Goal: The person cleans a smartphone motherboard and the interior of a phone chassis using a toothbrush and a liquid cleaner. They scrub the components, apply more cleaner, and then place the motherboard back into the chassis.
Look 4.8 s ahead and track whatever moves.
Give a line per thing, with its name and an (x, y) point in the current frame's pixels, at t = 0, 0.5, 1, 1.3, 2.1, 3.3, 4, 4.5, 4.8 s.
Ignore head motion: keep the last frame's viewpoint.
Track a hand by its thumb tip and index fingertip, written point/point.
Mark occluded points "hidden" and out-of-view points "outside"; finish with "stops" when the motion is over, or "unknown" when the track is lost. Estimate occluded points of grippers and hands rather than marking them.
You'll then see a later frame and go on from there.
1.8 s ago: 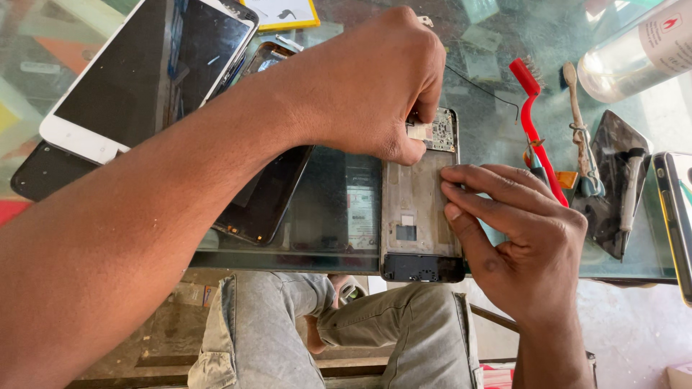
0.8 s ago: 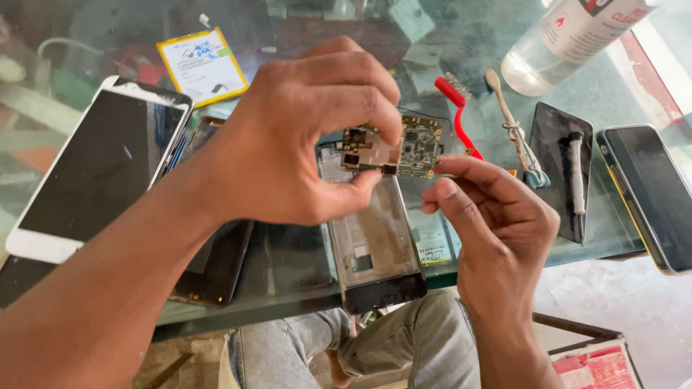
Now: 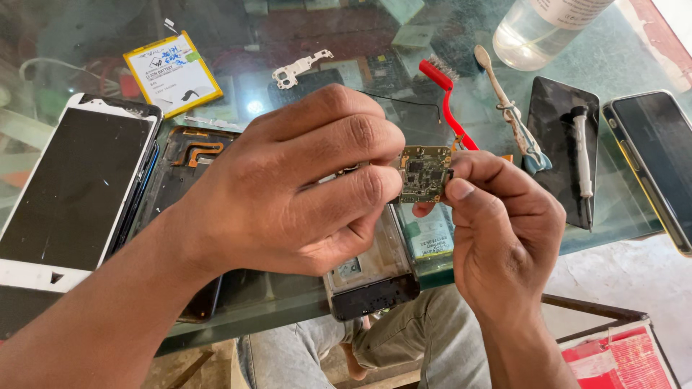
green phone motherboard: (411, 175) (407, 176) (398, 163) (405, 176) (407, 179) (405, 165) (331, 154) (339, 157) (340, 158)
left hand: (368, 185)/(384, 180) (362, 188)/(377, 182) (353, 177)/(364, 175) (355, 182)/(366, 186) (360, 192)/(373, 186) (359, 176)/(365, 178) (320, 168)/(313, 143) (321, 174)/(327, 144) (328, 176)/(331, 151)
right hand: (465, 183)/(448, 172) (471, 182)/(449, 178) (460, 185)/(444, 184) (458, 178)/(446, 173) (468, 181)/(449, 173) (448, 192)/(452, 182) (372, 321)/(380, 246) (369, 315)/(370, 253) (369, 315)/(370, 250)

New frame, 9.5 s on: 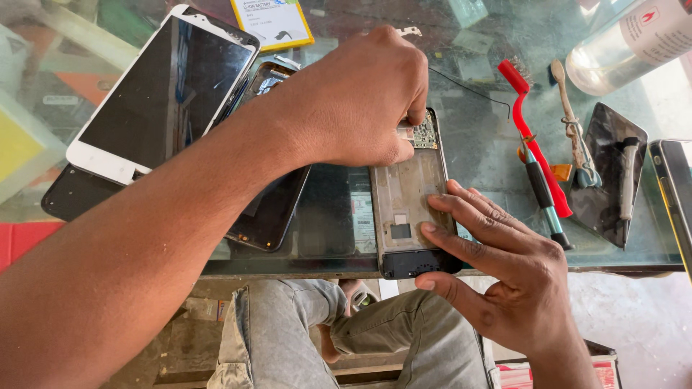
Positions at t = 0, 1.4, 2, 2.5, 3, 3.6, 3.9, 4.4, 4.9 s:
green phone motherboard: (413, 132) (404, 126) (406, 127) (404, 123) (404, 118) (403, 117) (402, 115) (399, 117) (396, 117)
left hand: (401, 143)/(404, 120) (397, 156)/(396, 116) (401, 155)/(410, 110) (403, 149)/(414, 110) (386, 153)/(413, 105) (385, 146)/(408, 91) (394, 147)/(411, 88) (398, 144)/(410, 99) (392, 137)/(403, 91)

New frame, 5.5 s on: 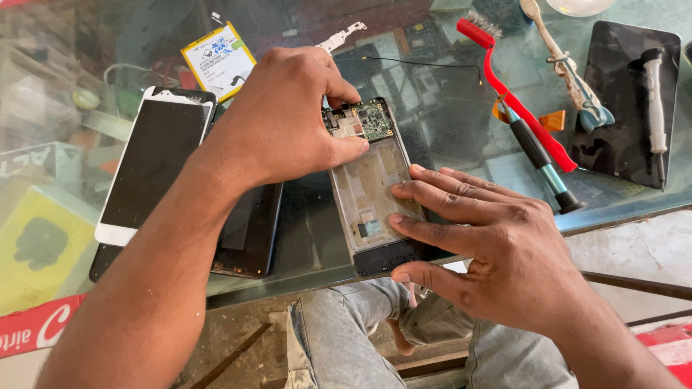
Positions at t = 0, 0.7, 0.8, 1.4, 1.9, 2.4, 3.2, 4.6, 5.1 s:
green phone motherboard: (356, 122) (366, 129) (366, 131) (365, 132) (370, 137) (381, 152) (407, 215) (372, 189) (375, 198)
open phone chassis with grey metal interior: (374, 185) (374, 185) (374, 185) (374, 185) (374, 185) (388, 219) (414, 242) (397, 226) (401, 236)
left hand: (358, 140)/(350, 95) (368, 154)/(363, 106) (368, 155)/(364, 106) (370, 160)/(361, 110) (372, 162)/(364, 118) (377, 180)/(375, 130) (411, 249)/(415, 179) (378, 214)/(366, 159) (384, 227)/(376, 167)
right hand: (398, 277)/(398, 225) (398, 286)/(397, 230) (395, 289)/(396, 232) (396, 292)/(395, 232) (397, 294)/(396, 235) (416, 313)/(428, 269) (430, 287)/(443, 209) (414, 258)/(448, 192) (420, 272)/(455, 210)

